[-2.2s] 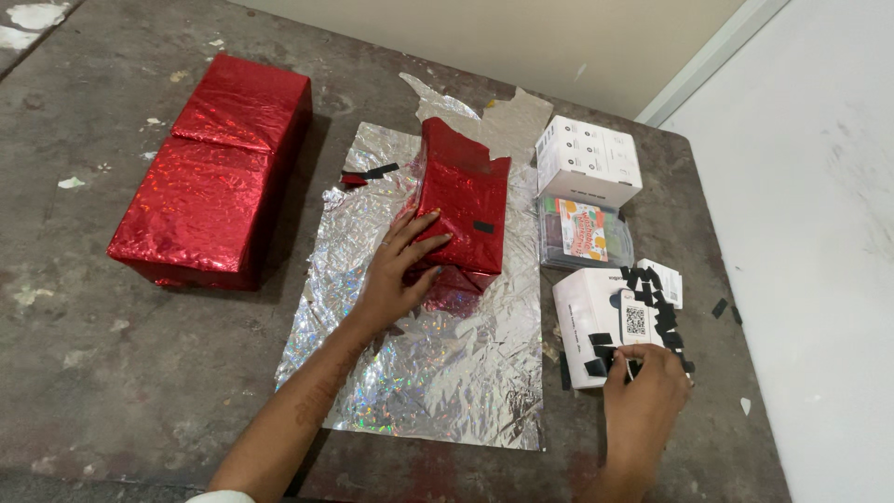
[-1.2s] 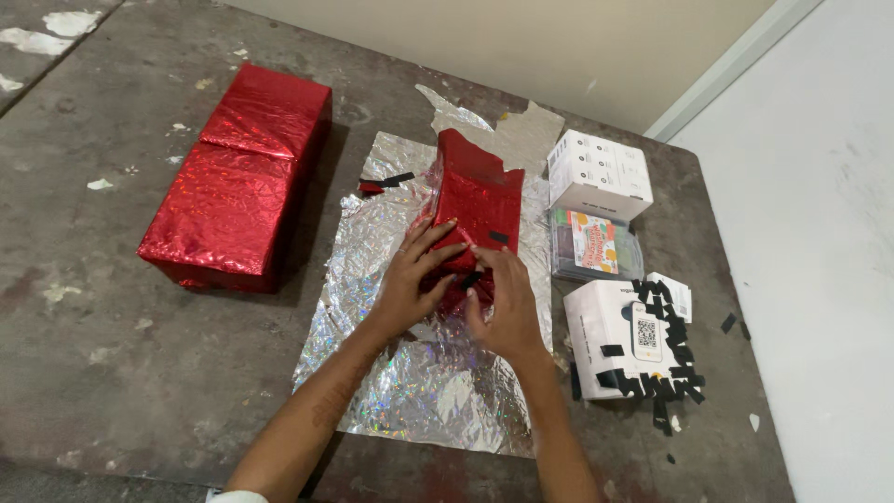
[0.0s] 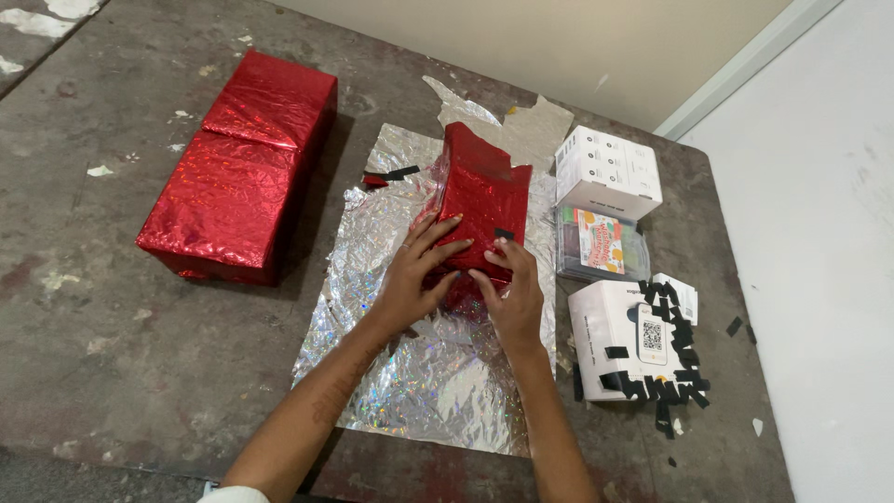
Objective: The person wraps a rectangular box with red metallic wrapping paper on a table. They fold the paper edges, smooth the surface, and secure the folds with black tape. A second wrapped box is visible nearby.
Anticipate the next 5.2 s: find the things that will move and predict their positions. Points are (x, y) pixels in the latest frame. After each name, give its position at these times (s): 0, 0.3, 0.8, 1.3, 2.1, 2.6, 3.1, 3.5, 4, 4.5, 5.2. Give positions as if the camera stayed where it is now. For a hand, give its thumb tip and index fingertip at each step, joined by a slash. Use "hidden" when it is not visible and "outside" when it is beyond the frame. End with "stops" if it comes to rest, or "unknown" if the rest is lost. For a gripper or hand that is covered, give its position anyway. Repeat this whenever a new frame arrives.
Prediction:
left hand: (455, 276)/(466, 240) (454, 275)/(467, 240) (455, 275)/(466, 241) (455, 274)/(466, 239) (455, 274)/(467, 240) (453, 274)/(421, 206) (483, 332)/(476, 296) (457, 283)/(472, 235) (461, 287)/(468, 240) (479, 277)/(461, 244) (451, 214)/(444, 199)
right hand: (474, 272)/(503, 242) (479, 269)/(505, 243) (479, 269)/(484, 260) (468, 276)/(484, 258) (477, 280)/(484, 258) (504, 282)/(533, 252) (557, 281)/(570, 253) (498, 290)/(514, 262) (535, 287)/(550, 254) (539, 265)/(550, 253) (530, 269)/(541, 250)

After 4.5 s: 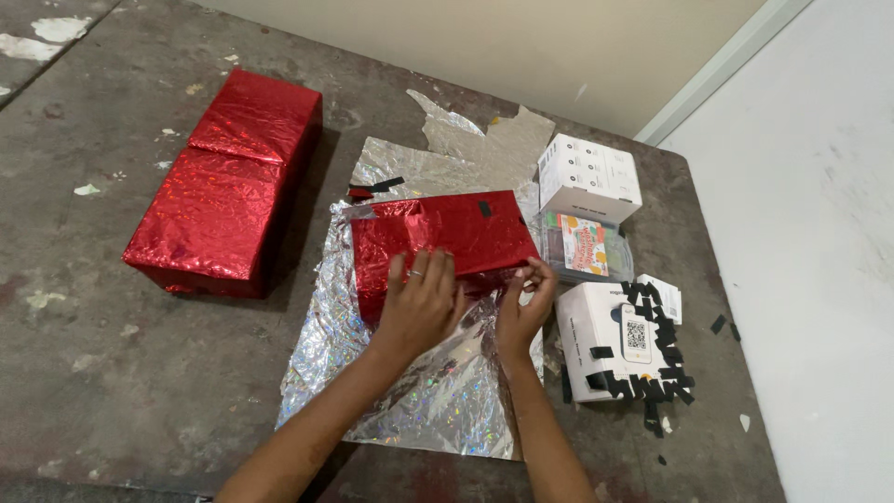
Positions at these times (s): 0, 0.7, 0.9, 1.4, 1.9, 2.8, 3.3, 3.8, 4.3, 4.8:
left hand: (460, 286)/(442, 254) (431, 225)/(424, 211) (412, 237)/(407, 255) (418, 270)/(418, 240) (407, 262)/(412, 226) (409, 275)/(412, 239) (415, 281)/(416, 242) (432, 303)/(425, 239) (440, 327)/(450, 290) (444, 324)/(448, 290)
right hand: (520, 272)/(530, 260) (511, 276)/(521, 258) (529, 276)/(529, 249) (553, 276)/(514, 261) (531, 278)/(502, 251) (533, 281)/(504, 279) (534, 278)/(506, 269) (537, 277)/(516, 263) (536, 275)/(513, 264) (530, 275)/(510, 264)

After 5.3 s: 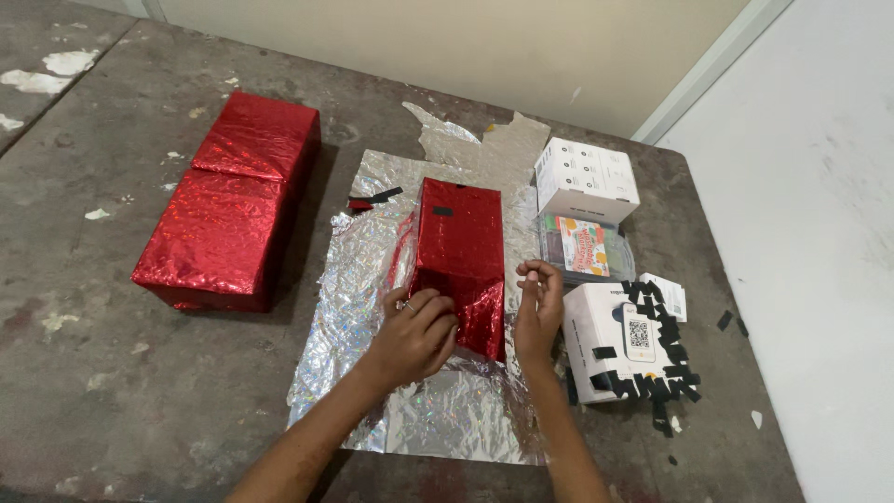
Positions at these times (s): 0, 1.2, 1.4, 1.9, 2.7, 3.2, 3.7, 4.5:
left hand: (453, 332)/(451, 319) (461, 320)/(475, 306) (466, 322)/(476, 299) (465, 321)/(475, 295) (463, 324)/(472, 297) (459, 333)/(477, 305) (459, 346)/(475, 315) (458, 354)/(473, 319)
right hand: (531, 274)/(527, 265) (490, 362)/(490, 349) (484, 363)/(487, 353) (478, 343)/(491, 339) (479, 342)/(493, 358) (479, 346)/(495, 364) (482, 342)/(495, 358) (479, 349)/(492, 364)

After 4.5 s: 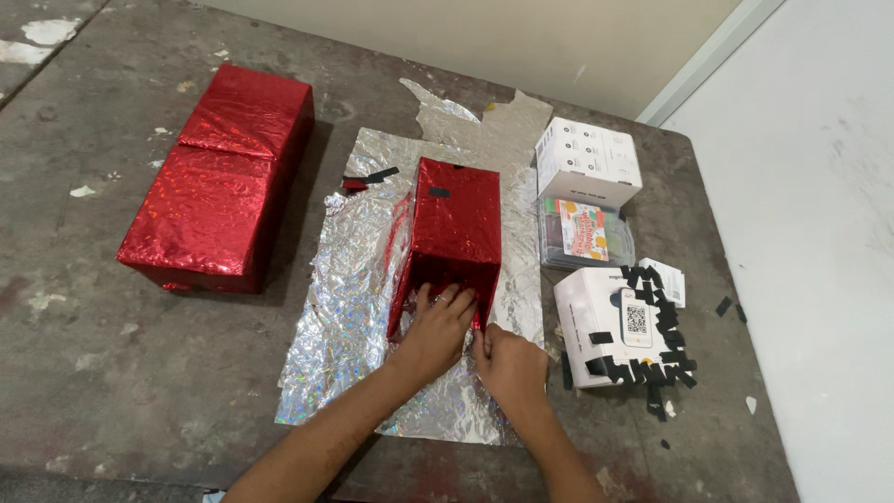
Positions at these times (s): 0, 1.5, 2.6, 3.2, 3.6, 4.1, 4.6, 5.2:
left hand: (454, 337)/(471, 303) (410, 284)/(394, 264) (400, 315)/(393, 320) (388, 336)/(389, 335) (407, 337)/(405, 337) (425, 335)/(405, 331) (396, 297)/(403, 285) (409, 308)/(424, 296)
right hand: (476, 333)/(489, 349) (436, 299)/(426, 276) (434, 311)/(428, 280) (437, 312)/(428, 281) (434, 315)/(427, 279) (438, 313)/(428, 278) (439, 308)/(430, 276) (444, 314)/(439, 294)

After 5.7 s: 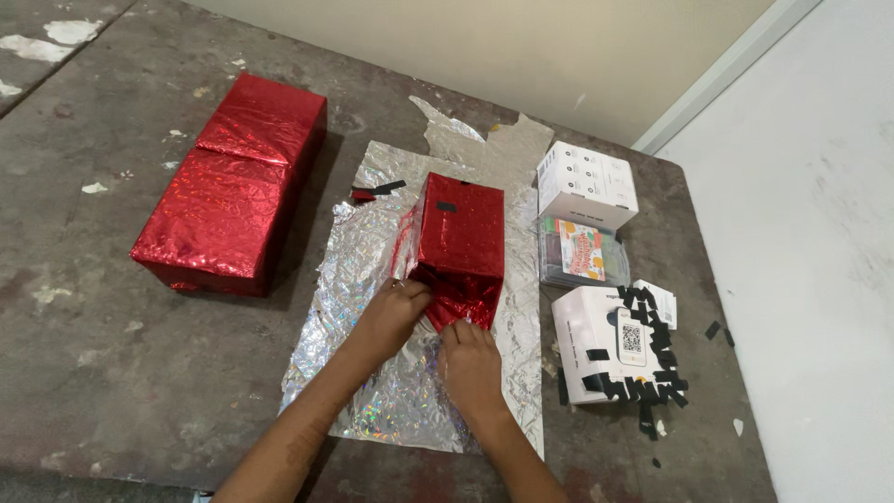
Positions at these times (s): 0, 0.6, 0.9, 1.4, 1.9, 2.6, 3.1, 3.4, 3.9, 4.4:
left hand: (413, 312)/(429, 300) (408, 306)/(402, 301) (412, 321)/(417, 303) (419, 321)/(422, 312) (422, 317)/(454, 289) (395, 282)/(419, 274) (410, 291)/(431, 279) (418, 295)/(437, 284) (434, 304)/(452, 288) (455, 310)/(473, 294)
right hand: (445, 346)/(445, 338) (450, 348)/(451, 344) (437, 351)/(438, 326) (427, 340)/(441, 341) (436, 337)/(443, 326) (433, 339)/(451, 349) (430, 339)/(451, 350) (429, 340)/(450, 351) (431, 344)/(451, 352) (433, 349)/(452, 350)

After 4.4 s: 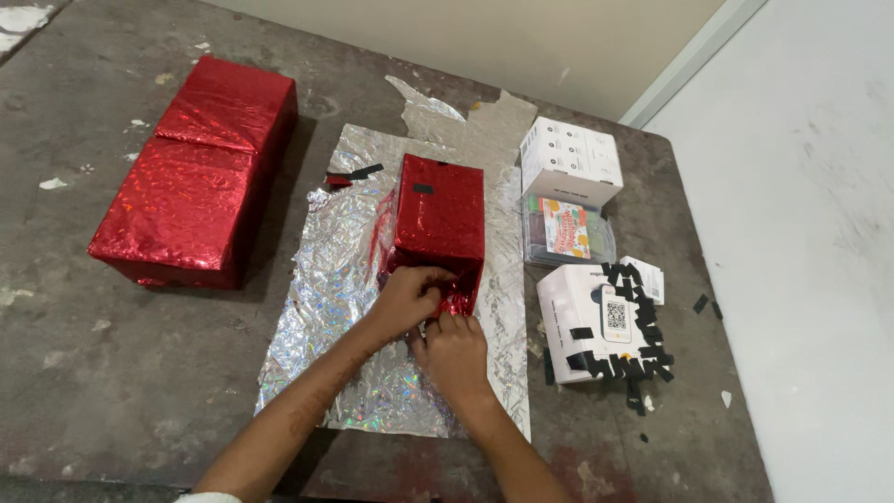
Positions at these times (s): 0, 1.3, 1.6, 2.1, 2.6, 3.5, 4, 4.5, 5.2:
left hand: (432, 292)/(450, 275) (384, 295)/(400, 290) (391, 306)/(406, 304) (369, 286)/(385, 275) (368, 282)/(378, 279) (412, 341)/(411, 338) (415, 349)/(413, 345) (409, 321)/(417, 319) (412, 350)/(410, 340)
right hand: (413, 333)/(432, 333) (419, 329)/(421, 309) (422, 338)/(419, 312) (424, 336)/(422, 314) (427, 337)/(425, 320) (433, 339)/(434, 330) (432, 345)/(438, 336) (435, 339)/(440, 339) (434, 328)/(438, 317)

